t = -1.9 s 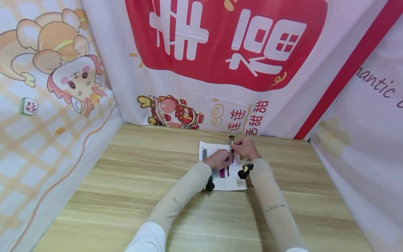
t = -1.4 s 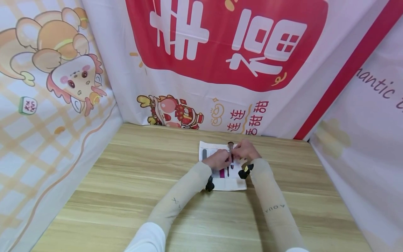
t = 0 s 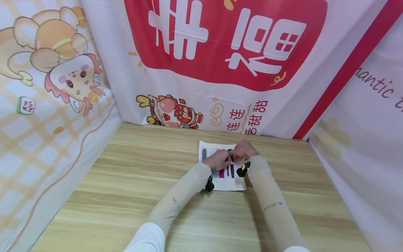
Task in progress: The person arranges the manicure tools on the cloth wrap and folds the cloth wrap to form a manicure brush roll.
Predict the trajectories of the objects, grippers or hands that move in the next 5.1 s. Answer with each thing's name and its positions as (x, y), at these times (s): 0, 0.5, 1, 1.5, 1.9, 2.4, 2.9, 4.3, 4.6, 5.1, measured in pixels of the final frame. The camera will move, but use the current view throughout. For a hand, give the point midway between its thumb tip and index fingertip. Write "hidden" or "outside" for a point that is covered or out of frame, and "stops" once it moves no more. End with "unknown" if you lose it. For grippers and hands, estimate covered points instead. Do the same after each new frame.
white cloth wrap: (222, 170) (222, 170) (222, 170) (219, 167) (220, 167) (221, 163) (219, 160) (214, 163) stops
large brush with dark red handle: (232, 163) (231, 164) (232, 164) (232, 164) (232, 164) (229, 156) (221, 150) (213, 154) stops
left hand: (225, 162) (225, 163) (217, 153) (201, 148) (201, 151) (195, 156) (190, 170) (187, 178) (187, 175) (187, 165)
right hand: (229, 155) (229, 155) (232, 152) (232, 175) (223, 195) (232, 181) (233, 164) (235, 178) (235, 177) (235, 169)

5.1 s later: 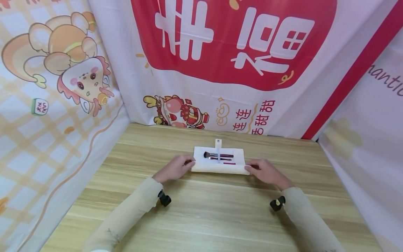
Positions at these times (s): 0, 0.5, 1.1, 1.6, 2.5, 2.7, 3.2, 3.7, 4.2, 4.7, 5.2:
left hand: (192, 165) (198, 160) (200, 165) (199, 165) (206, 154) stops
right hand: (241, 169) (242, 164) (238, 160) (237, 168) (236, 154) (236, 154) (223, 143) (214, 142) (215, 148) (215, 151) (214, 156)

